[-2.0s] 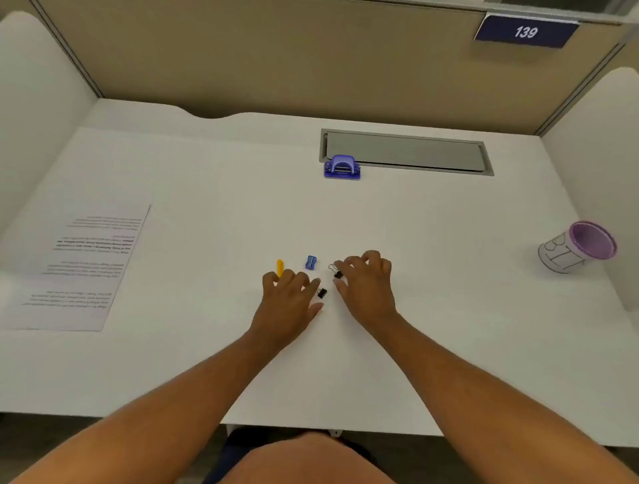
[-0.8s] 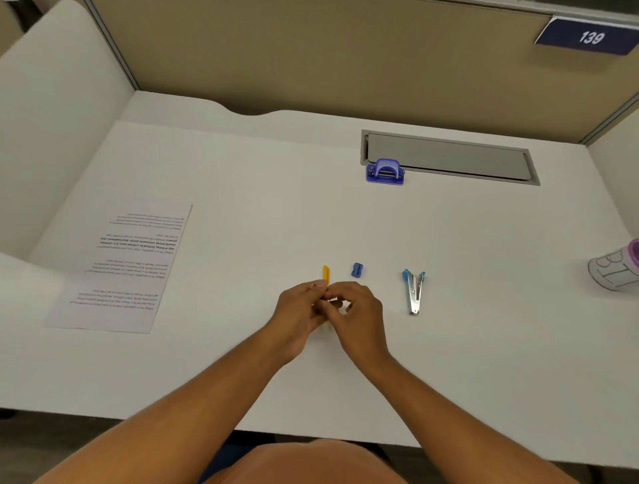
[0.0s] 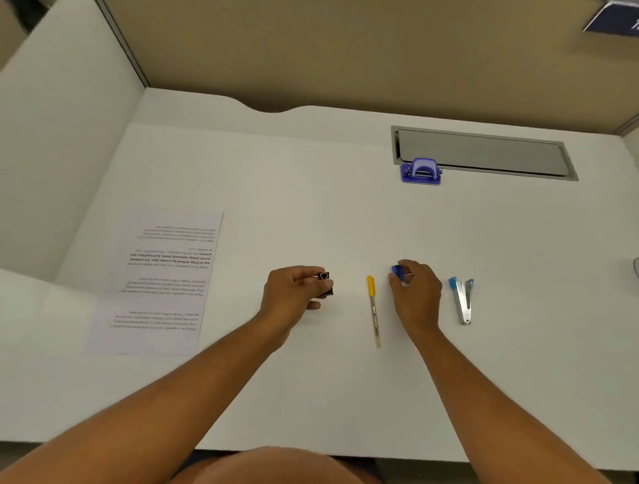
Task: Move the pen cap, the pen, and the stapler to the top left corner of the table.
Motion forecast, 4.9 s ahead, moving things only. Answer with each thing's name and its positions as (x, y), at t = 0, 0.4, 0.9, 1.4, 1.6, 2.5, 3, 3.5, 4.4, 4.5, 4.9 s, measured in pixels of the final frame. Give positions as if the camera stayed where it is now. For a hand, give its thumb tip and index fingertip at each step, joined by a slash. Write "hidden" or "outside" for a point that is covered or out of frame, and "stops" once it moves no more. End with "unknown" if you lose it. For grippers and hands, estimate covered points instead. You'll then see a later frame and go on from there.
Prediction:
black binder clip: (326, 291) (248, 239) (163, 138) (159, 118) (156, 118) stops
black binder clip: (323, 276) (245, 226) (159, 128) (156, 108) stops
small blue sharpener-like cap: (398, 271) (299, 223) (204, 142) (175, 108) (170, 104) stops
yellow pen: (374, 310) (374, 310) (374, 310) (374, 310) (374, 310) (374, 310) (374, 310) (372, 283) (196, 143) (179, 130) (186, 109)
silver and blue stapler: (462, 300) (462, 300) (462, 300) (462, 300) (462, 300) (462, 300) (462, 300) (459, 296) (270, 190) (247, 172) (214, 121)
left hand: (328, 282)/(323, 273) (247, 230)/(243, 221) (154, 129)/(155, 126) (146, 109)/(148, 112) (141, 108)/(137, 113) (281, 239)/(268, 198) (394, 313)/(382, 269) (371, 304)/(371, 272) (193, 155)/(193, 157) (176, 138)/(175, 140) (181, 110)/(182, 115)
right hand: (393, 276)/(399, 265) (298, 232)/(295, 214) (199, 145)/(198, 132) (177, 109)/(176, 108) (170, 108)/(170, 105) (290, 241)/(299, 203) (396, 314)/(414, 280) (453, 306)/(475, 286) (266, 200)/(270, 198) (243, 182)/(248, 182) (211, 125)/(216, 127)

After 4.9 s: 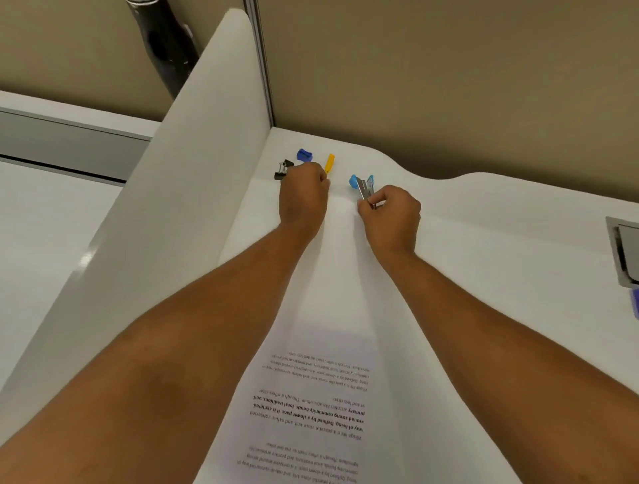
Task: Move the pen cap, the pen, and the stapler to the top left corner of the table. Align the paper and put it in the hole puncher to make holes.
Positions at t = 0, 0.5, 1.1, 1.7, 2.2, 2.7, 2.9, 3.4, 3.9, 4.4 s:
silver and blue stapler: (364, 192) (353, 172) (348, 176) stops
printed paper sheets: (300, 424) (300, 424) (300, 424) (300, 424) (299, 430) (300, 432) (320, 429) (370, 471) outside outside
left hand: (323, 172)/(320, 176) (317, 175)/(309, 172) (303, 242)/(297, 229) outside/(311, 433) outside/(313, 431) outside/(317, 433) (269, 432)/(263, 388) (320, 460)/(328, 443) outside/(378, 474) outside
right hand: (361, 197)/(368, 201) (343, 176)/(357, 181) (360, 206)/(369, 225) (343, 392)/(364, 338) (339, 378)/(363, 329) (365, 361)/(362, 346) (381, 369)/(378, 352) (444, 404)/(438, 384) (557, 455)/(527, 444) outside

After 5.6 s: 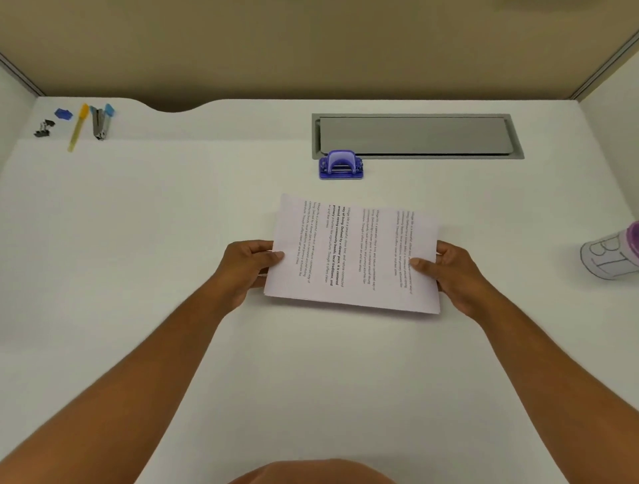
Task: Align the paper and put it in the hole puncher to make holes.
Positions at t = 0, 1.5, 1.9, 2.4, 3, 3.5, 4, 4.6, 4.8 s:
printed paper sheets: (354, 255) (352, 213) (352, 210) (348, 205) stops
left hand: (283, 255)/(286, 248) (287, 221)/(287, 213) (286, 219)/(286, 210) (284, 215)/(281, 207) (277, 205)/(297, 213) (342, 242)/(336, 236) (342, 243)/(330, 228) stops
right hand: (412, 262)/(411, 246) (404, 209)/(416, 202) (404, 205)/(417, 198) (400, 202)/(413, 196) (399, 201)/(412, 196) (400, 200)/(413, 196) (330, 182)/(341, 157) (332, 177)/(338, 151) (337, 180)/(338, 153)

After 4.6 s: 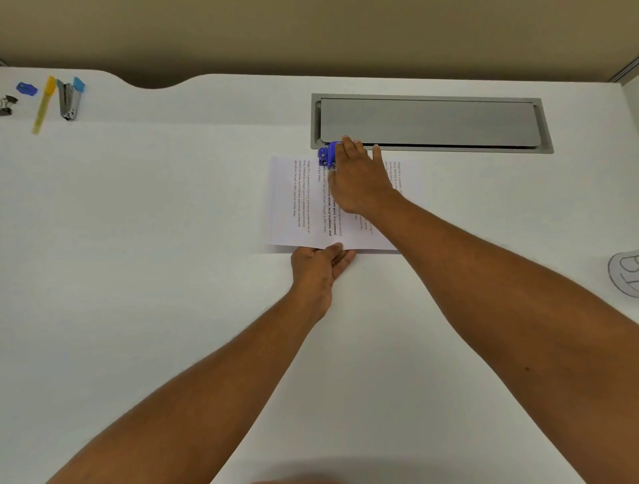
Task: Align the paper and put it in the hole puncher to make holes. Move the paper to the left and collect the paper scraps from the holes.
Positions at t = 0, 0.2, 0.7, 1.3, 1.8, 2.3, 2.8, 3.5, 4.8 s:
printed paper sheets: (346, 204) (347, 204) (347, 205) (350, 205) (357, 260) (335, 324) (338, 344) (360, 305) (273, 302)
left hand: (342, 249)/(328, 232) (343, 249)/(327, 232) (342, 249)/(328, 233) (342, 250)/(330, 236) (341, 304)/(334, 289) (321, 371)/(312, 342) (246, 339)/(255, 327) (243, 296)/(244, 286) (184, 326)/(186, 319)
right hand: (332, 173)/(340, 141) (338, 175)/(340, 143) (347, 170)/(341, 153) (354, 170)/(342, 139) (422, 244)/(446, 226) (400, 321)/(396, 309) (407, 331)/(403, 313) (444, 301)/(456, 294) (386, 252)/(389, 234)

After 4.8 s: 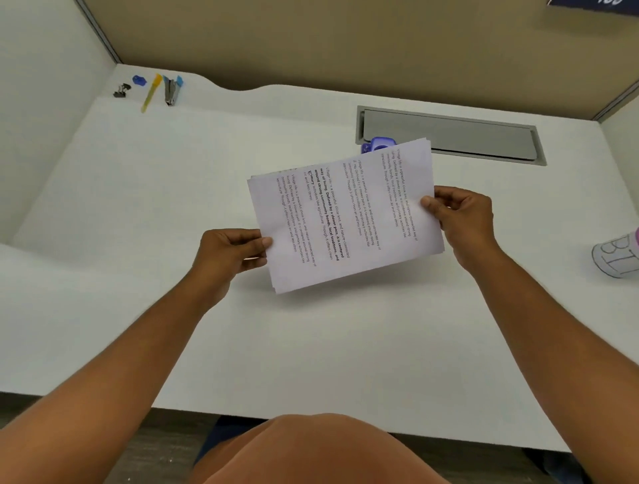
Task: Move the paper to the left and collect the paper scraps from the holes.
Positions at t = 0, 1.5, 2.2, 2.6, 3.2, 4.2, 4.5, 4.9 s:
printed paper sheets: (347, 215) (124, 244) (111, 249) (121, 246) stops
left hand: (268, 243)/(269, 237) (85, 306)/(88, 308) (102, 291)/(93, 271) (119, 287)/(113, 263) (162, 253)/(148, 218) (360, 279)/(344, 236) (358, 268)/(344, 232) (364, 287)/(359, 252)
right hand: (423, 201)/(425, 190) (146, 183)/(146, 177) (134, 226)/(137, 214) (130, 234)/(134, 220) (181, 227)/(179, 198) (408, 276)/(400, 256) (378, 260)/(390, 235) (381, 281)/(379, 256)

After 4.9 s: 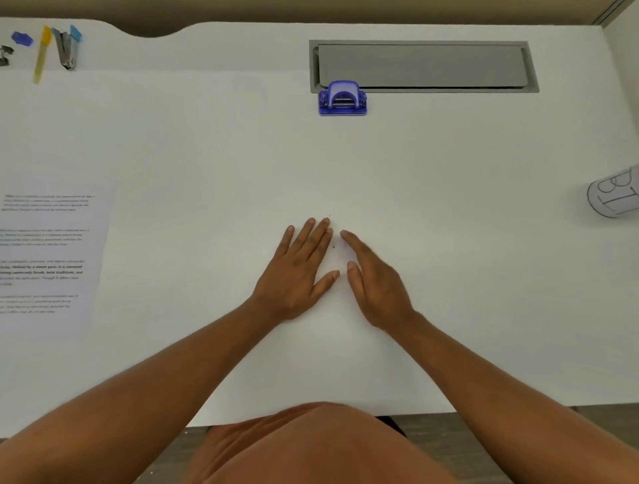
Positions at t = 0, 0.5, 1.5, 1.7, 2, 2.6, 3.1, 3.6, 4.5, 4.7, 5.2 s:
small white paper scraps: (335, 242) (336, 247) (339, 249) (339, 250) (339, 250) (335, 250) (332, 251) (285, 252) stops
left hand: (334, 269)/(326, 229) (337, 269)/(331, 224) (320, 278)/(301, 235) (334, 280)/(321, 240) (319, 263)/(311, 223) (280, 211)/(318, 212) (282, 209)/(321, 211) (274, 203)/(326, 212) (264, 204)/(316, 206) stops
right hand: (352, 263)/(349, 232) (340, 258)/(342, 226) (359, 281)/(388, 252) (337, 277)/(359, 245) (358, 262)/(365, 234) (349, 265)/(342, 259) (341, 255)/(334, 248) (289, 244)/(284, 233) (373, 253)/(359, 240) (347, 269)/(339, 246) (354, 272)/(336, 248)

